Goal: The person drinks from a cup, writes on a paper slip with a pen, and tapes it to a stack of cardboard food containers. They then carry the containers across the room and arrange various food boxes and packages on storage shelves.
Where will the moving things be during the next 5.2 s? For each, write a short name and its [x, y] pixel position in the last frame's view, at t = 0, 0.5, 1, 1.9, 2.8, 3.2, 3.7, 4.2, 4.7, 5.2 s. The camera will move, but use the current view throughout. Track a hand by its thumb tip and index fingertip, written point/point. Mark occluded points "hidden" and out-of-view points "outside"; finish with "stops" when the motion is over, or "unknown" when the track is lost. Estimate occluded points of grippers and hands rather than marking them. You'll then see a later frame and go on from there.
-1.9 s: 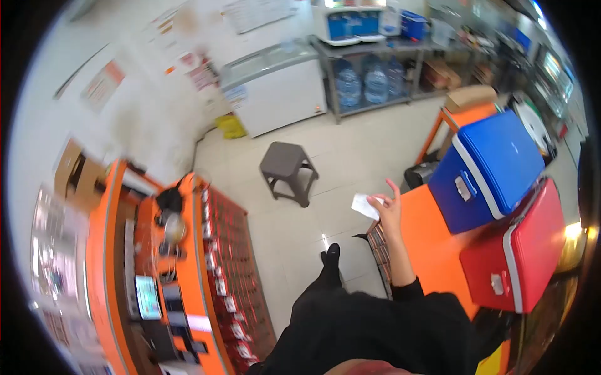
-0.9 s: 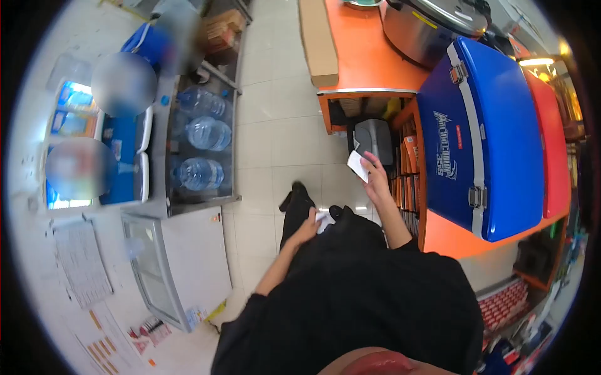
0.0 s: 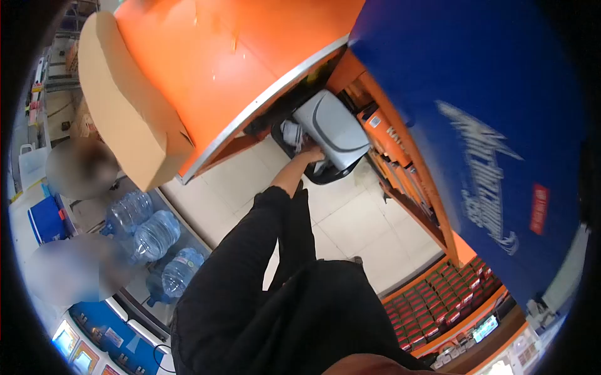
white paper slip marked 50: hidden hidden [169, 219] [106, 108] hidden hidden hidden hidden hidden hidden
grey trash bin swing lid: [332, 128] [304, 149] stops
left hand: [326, 155]/[321, 137] [291, 235]/[304, 229] [45, 74]/[52, 78] unknown
right hand: [303, 280]/[305, 273] [314, 268]/[317, 259] [173, 215]/[194, 183] [98, 107]/[130, 89] unknown

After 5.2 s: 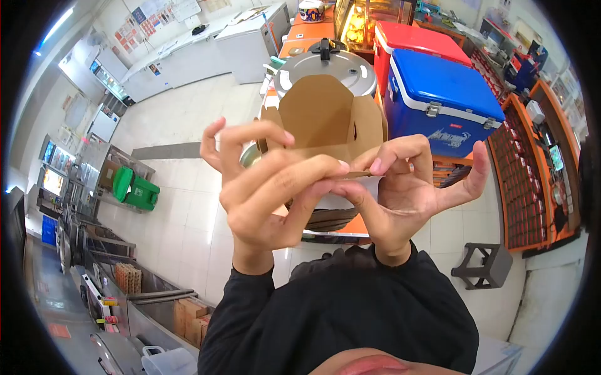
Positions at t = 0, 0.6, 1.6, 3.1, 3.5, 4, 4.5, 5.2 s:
white paper slip marked 50: [344, 195] [351, 197] [154, 261] [113, 125] [145, 85] [203, 124] [236, 130] [237, 132]
tall stack of brown cardboard food containers: [321, 145] [327, 158] [223, 279] [128, 160] [155, 106] [222, 126] [245, 133] [247, 133]
left hand: [327, 179]/[329, 162] [298, 263]/[218, 145] [257, 312]/[236, 291] [138, 193]/[143, 187] [155, 146]/[164, 139] [219, 151]/[224, 149] [245, 153]/[248, 149] [246, 153]/[249, 148]
right hand: [345, 176]/[474, 142] [376, 223]/[425, 146] [314, 315]/[289, 261] [144, 203]/[156, 177] [159, 155]/[176, 135] [225, 156]/[238, 144] [250, 157]/[260, 145] [271, 165]/[271, 165]

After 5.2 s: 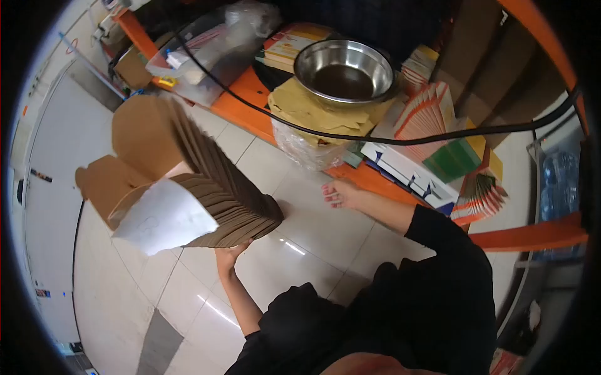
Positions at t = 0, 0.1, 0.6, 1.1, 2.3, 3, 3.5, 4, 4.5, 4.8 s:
tall stack of brown cardboard food containers: [193, 187] [192, 187] [284, 259] stops
empty stainless steel bowl: [344, 71] [344, 71] [344, 71] [344, 71] [294, 66] [260, 69] stops
package wrapped in yellow paper and plastic: [321, 122] [321, 122] [321, 122] [328, 123] [285, 116] [259, 101] [266, 102] [264, 107] stops
left hand: [253, 244]/[237, 225] [254, 242]/[233, 224] [316, 199]/[322, 201] [269, 128]/[281, 126] [246, 117]/[247, 116] [260, 104]/[231, 128] [285, 103]/[258, 108] [376, 99]/[382, 100] [396, 100]/[401, 108] [385, 91]/[393, 96]
right hand: [323, 190]/[321, 192] [331, 183]/[330, 187] [379, 134]/[384, 143] [373, 131]/[374, 135] [316, 106]/[325, 102] [274, 118]/[283, 100] [413, 141]/[411, 130] [486, 139]/[491, 145] [485, 149]/[467, 144] [478, 149]/[460, 142]

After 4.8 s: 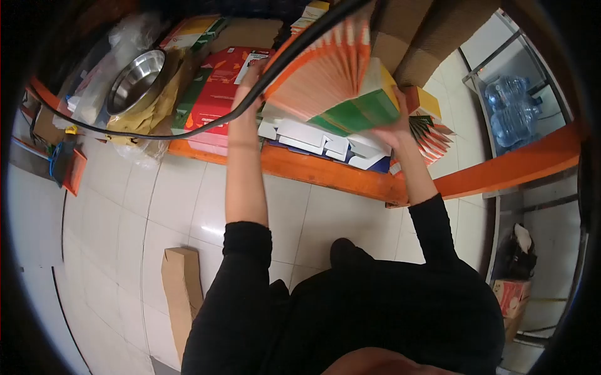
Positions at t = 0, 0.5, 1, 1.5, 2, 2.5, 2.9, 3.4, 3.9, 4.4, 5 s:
tall stack of brown cardboard food containers: [181, 295] [181, 295] [181, 295] [181, 295] [181, 295] [181, 295] [181, 295] [181, 295] [181, 295] [181, 295] [174, 317]
stack of orange, green and yellow food cartons: [336, 82] [190, 87] [167, 85] [200, 94] [209, 112] [216, 115] [227, 66] [248, 9] [252, 28] [255, 23] [255, 23]
left hand: [262, 58]/[276, 60] [161, 127]/[181, 111] [160, 145]/[170, 127] [179, 146]/[184, 132] [176, 136]/[198, 127] [188, 115]/[202, 118] [191, 75]/[205, 67] [160, 148]/[165, 143] [157, 329]/[149, 325] [179, 348]/[175, 357] outside
right hand: [396, 88]/[371, 86] [251, 23]/[236, 30] [195, 65]/[250, 34] [232, 62]/[228, 103] [248, 91]/[245, 116] [243, 86]/[232, 107] [245, 74]/[235, 77] [261, 3]/[257, 8] [259, 13]/[248, 21] [213, 160]/[208, 163] [171, 221]/[170, 203]

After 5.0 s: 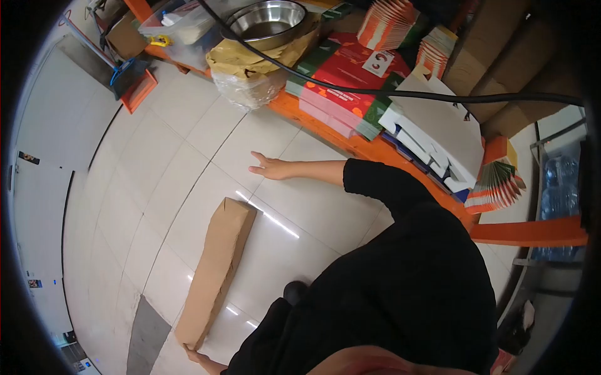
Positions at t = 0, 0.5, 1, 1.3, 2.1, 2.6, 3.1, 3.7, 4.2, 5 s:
white paper slip marked 50: hidden hidden hidden hidden hidden [306, 172] [313, 142] [321, 109] stops
tall stack of brown cardboard food containers: [216, 272] [209, 271] [221, 243] [291, 161] [315, 154] [321, 71] [339, 46] [307, 53] stops
empty stainless steel bowl: [266, 22] [266, 22] [266, 22] [266, 22] [266, 22] [266, 22] [266, 22] [266, 22] [259, 21] [443, 97]
package wrapped in yellow paper and plastic: [254, 67] [254, 67] [254, 67] [254, 67] [254, 67] [254, 67] [254, 67] [246, 68] [241, 63] [254, 60]
left hand: [182, 342]/[186, 342] [188, 346]/[188, 341] [185, 339]/[185, 329] [232, 305]/[216, 289] [310, 274]/[293, 258] [324, 125]/[313, 107] [327, 86]/[327, 82] [251, 67]/[250, 65] [257, 74]/[246, 62] [271, 50]/[265, 44]
right hand: [250, 171]/[253, 153] [216, 189]/[220, 186] [266, 165]/[255, 135] [379, 30]/[365, 23] [341, 77]/[364, 74] [347, 75]/[371, 64] [356, 136]/[369, 132] [300, 30]/[310, 33] [283, 24]/[280, 34] [471, 125]/[469, 127]

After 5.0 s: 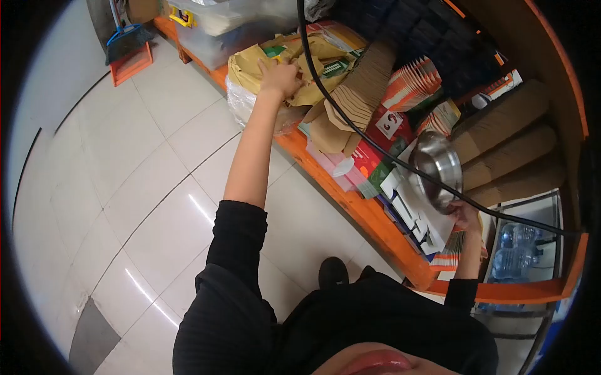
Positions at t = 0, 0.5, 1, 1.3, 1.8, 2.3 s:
left hand: [304, 82]/[298, 72] [300, 48]/[309, 35] [305, 93]/[297, 65] [305, 108]/[307, 101] [303, 124]/[311, 117] [297, 136]/[296, 131]
right hand: [456, 201]/[453, 203] [436, 122]/[435, 113] [310, 56]/[309, 35] [316, 60]/[331, 44] [305, 63]/[310, 69] [306, 59]/[307, 67]

